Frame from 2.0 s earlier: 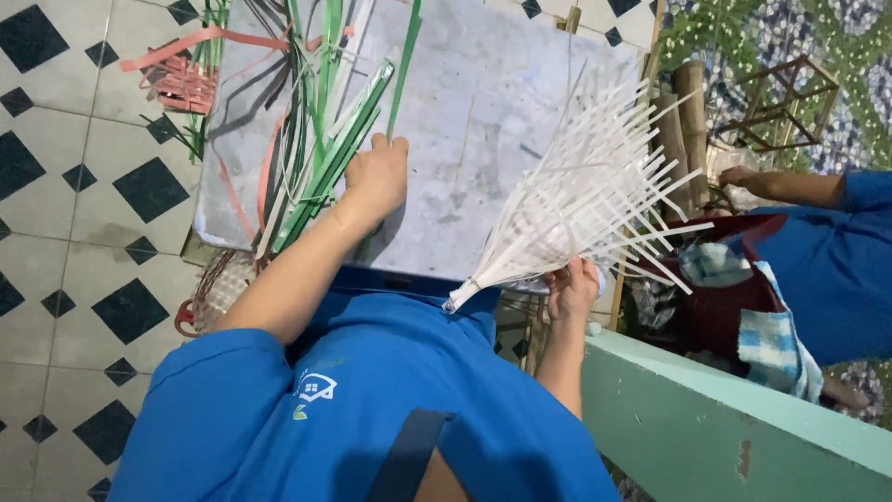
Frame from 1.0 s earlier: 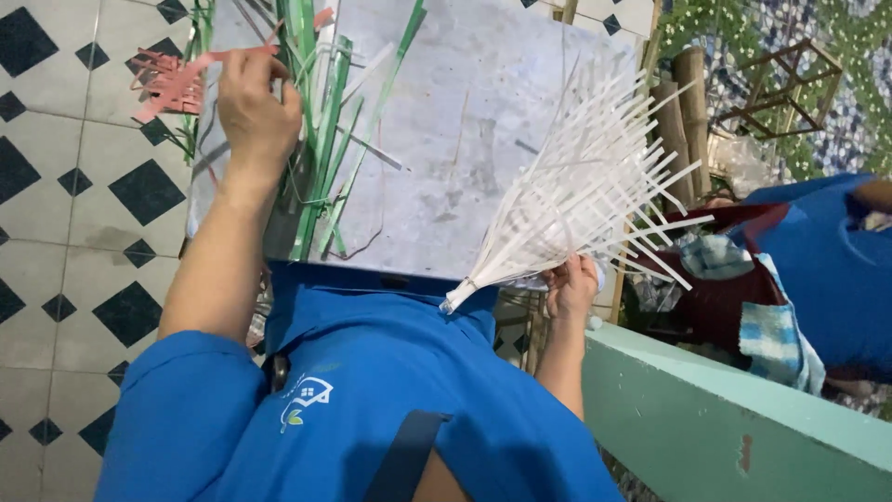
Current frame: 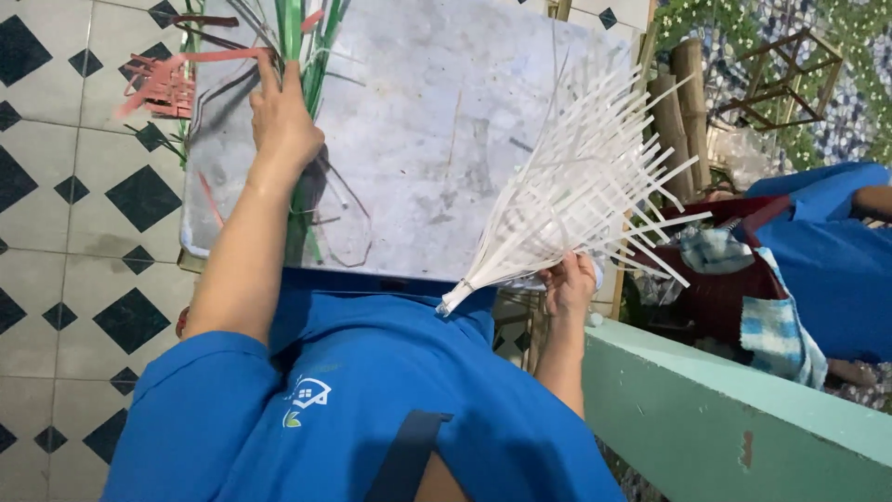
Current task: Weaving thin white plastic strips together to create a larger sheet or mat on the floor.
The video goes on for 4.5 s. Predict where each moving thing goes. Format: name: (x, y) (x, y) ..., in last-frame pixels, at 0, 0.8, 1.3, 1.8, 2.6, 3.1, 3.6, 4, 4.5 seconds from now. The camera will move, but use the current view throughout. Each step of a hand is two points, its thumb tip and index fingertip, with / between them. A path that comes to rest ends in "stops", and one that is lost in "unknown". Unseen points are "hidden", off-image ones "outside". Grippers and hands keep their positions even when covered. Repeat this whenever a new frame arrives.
bunch of green and white plastic strips: (297, 91) (294, 122) (294, 122) (294, 122) (297, 128) (285, 85) (282, 113) stops
long red plastic strip: (195, 57) (221, 40) (222, 48) (271, 91) (274, 77) (242, 132) (251, 92) stops
left hand: (299, 129)/(293, 64) (188, 40)/outside (210, 52)/(201, 21) (269, 127)/(272, 103) (312, 120)/(266, 90) (280, 115)/(284, 81) (283, 93)/(249, 40) (161, 147)/(160, 135) (212, 42)/(206, 26)

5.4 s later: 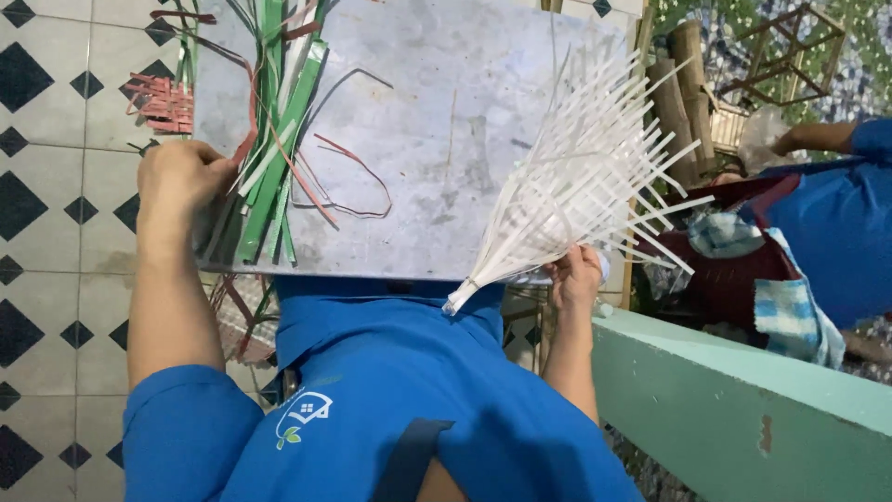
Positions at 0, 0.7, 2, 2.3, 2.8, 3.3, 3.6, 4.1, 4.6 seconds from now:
white woven plastic strip piece: (573, 176) (572, 174) (573, 174) (576, 173) (567, 157) (514, 121) (489, 125) (457, 113) (436, 107)
long red plastic strip: (251, 132) (216, 98) stops
thin bent reddish-brown strip: (386, 195) (383, 195) (146, 60) hidden hidden hidden hidden hidden hidden
left hand: (228, 164)/(217, 167) (365, 204)/(353, 189) (165, 66)/(163, 69) (235, 129)/(233, 124) (351, 159)/(347, 140) (457, 266)/(431, 209) (427, 286)/(399, 218) (426, 256)/(419, 239) (428, 254)/(426, 253)
right hand: (576, 246)/(571, 244) (575, 241)/(574, 241) (577, 242)/(572, 243) (577, 240)/(577, 242) (553, 220)/(559, 218) (487, 218)/(521, 189) (447, 243)/(476, 211) (435, 275)/(451, 238) (525, 326)/(515, 279)

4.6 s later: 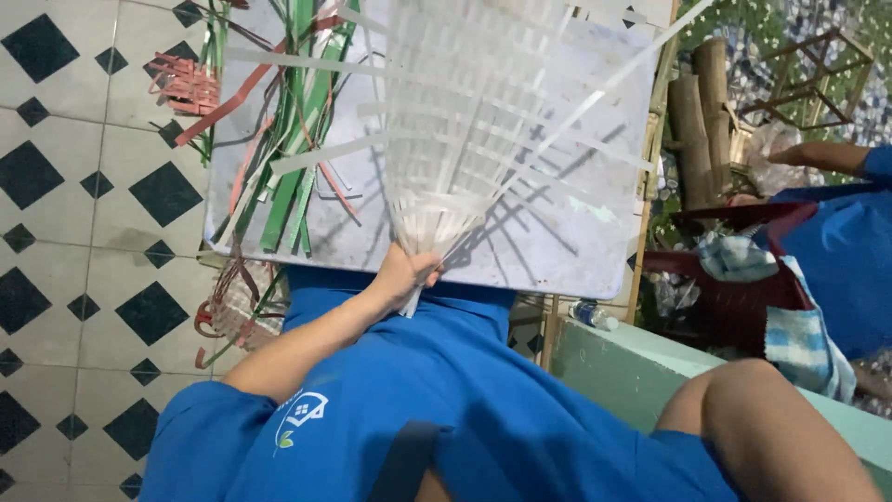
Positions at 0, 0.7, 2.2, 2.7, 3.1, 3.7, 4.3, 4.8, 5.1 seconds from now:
white woven plastic strip piece: (467, 112) (469, 116) (494, 122) (452, 118) (461, 123) (465, 122) (505, 127) (489, 128) (482, 146)
left hand: (443, 257)/(442, 255) (433, 262)/(423, 243) (458, 269)/(463, 227) (474, 276)/(471, 232) (459, 239)/(487, 220) (495, 227)/(483, 212) (470, 244)/(473, 234) (456, 248)/(465, 235) (442, 265)/(453, 254)
right hand: (548, 337)/(541, 289) (587, 261)/(589, 240) (488, 244)/(502, 224) (461, 215)/(478, 186) (467, 230)/(484, 194) (466, 233)/(484, 198) (554, 213)/(556, 204) (529, 205)/(526, 196) (512, 236)/(499, 213)

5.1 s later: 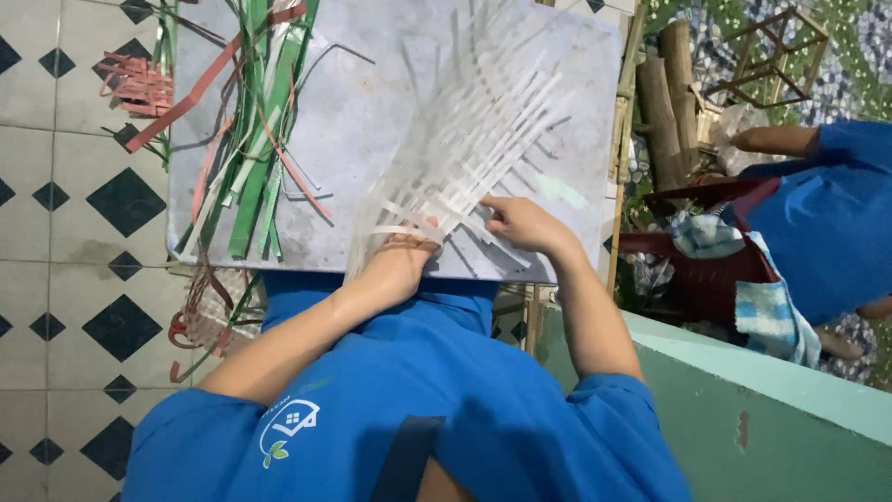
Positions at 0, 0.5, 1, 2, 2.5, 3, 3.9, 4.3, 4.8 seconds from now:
white woven plastic strip piece: (457, 139) (454, 138) (467, 134) (447, 119) (471, 144) (472, 136) (471, 148) (493, 165) (499, 171)
left hand: (426, 262)/(436, 250) (425, 280)/(432, 244) (429, 254)/(439, 233) (382, 240)/(408, 214) (388, 259)/(394, 247) (404, 253)/(410, 247) (413, 252)/(415, 250) (405, 250)/(411, 243) (434, 253)/(434, 250)
right hand: (494, 227)/(479, 205) (489, 228)/(480, 205) (474, 244)/(476, 197) (453, 228)/(457, 199) (458, 244)/(463, 211) (471, 208)/(473, 198) (496, 218)/(493, 220) (490, 243)/(488, 238) (486, 263)/(486, 254)

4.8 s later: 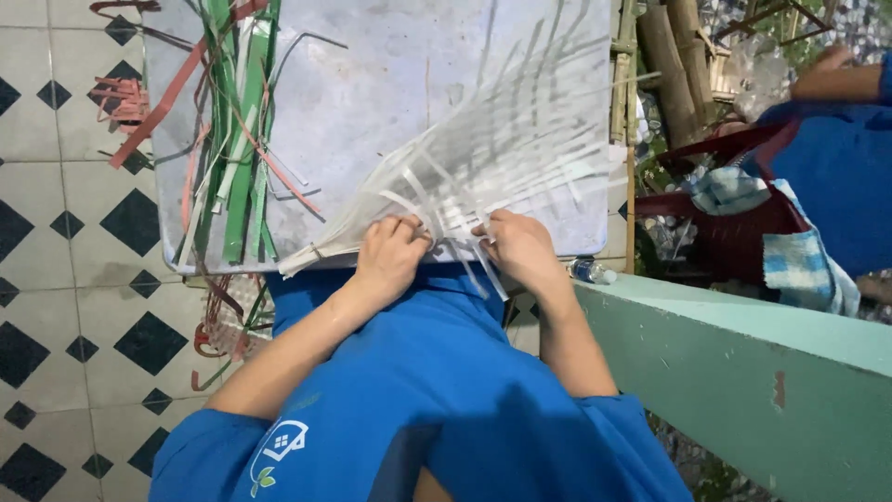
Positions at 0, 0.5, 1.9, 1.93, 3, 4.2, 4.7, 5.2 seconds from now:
white woven plastic strip piece: (488, 151) (509, 156) (501, 137) (501, 136) (502, 137) (500, 142) (497, 140) (493, 133)
left hand: (429, 242)/(428, 239) (428, 256)/(424, 248) (451, 249)/(446, 222) (449, 250)/(445, 221) (445, 255)/(449, 228) (452, 252)/(458, 224) (452, 252)/(452, 234) (447, 249)/(454, 230)
right hand: (484, 247)/(483, 238) (482, 260)/(484, 243) (500, 250)/(481, 239) (499, 251)/(482, 238) (492, 250)/(480, 241) (480, 293)/(490, 264) (479, 297)/(480, 272) (499, 276)/(501, 257)

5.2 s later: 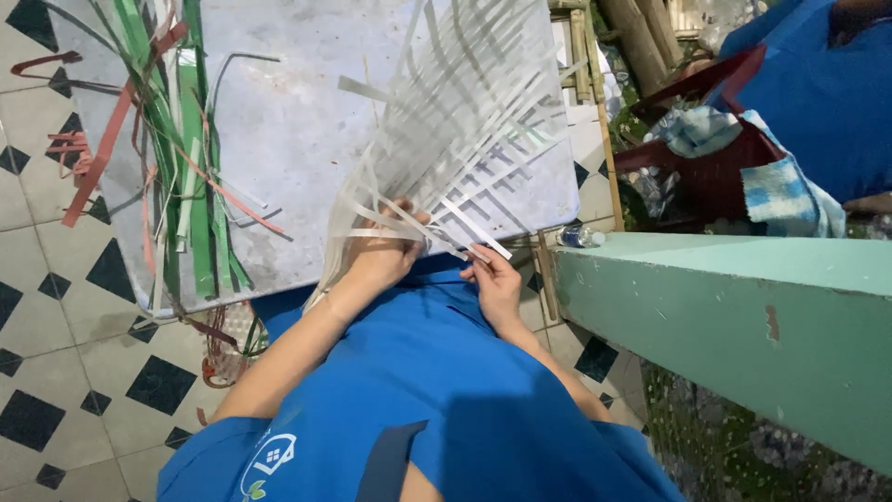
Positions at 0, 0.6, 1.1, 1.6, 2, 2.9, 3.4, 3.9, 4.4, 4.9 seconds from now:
white woven plastic strip piece: (443, 123) (423, 116) (420, 107) (443, 122) (415, 112) (435, 136) (434, 132) (427, 112) (436, 91) (425, 99)
left hand: (418, 246)/(423, 226) (404, 251)/(408, 219) (411, 245)/(390, 236) (409, 238)/(404, 237) (405, 231)/(395, 221) (402, 250)/(406, 249) (428, 253)/(420, 240) (426, 210)/(433, 199) (422, 201)/(426, 185) (415, 215)/(420, 192)
right hand: (476, 265)/(474, 245) (468, 247)/(458, 241) (449, 207)/(454, 215) (451, 226)/(448, 221) (433, 210)/(445, 211) (472, 201)/(477, 197) (453, 194)/(459, 195) (452, 190)/(455, 193) (445, 187)/(448, 187) (435, 191)/(438, 192)

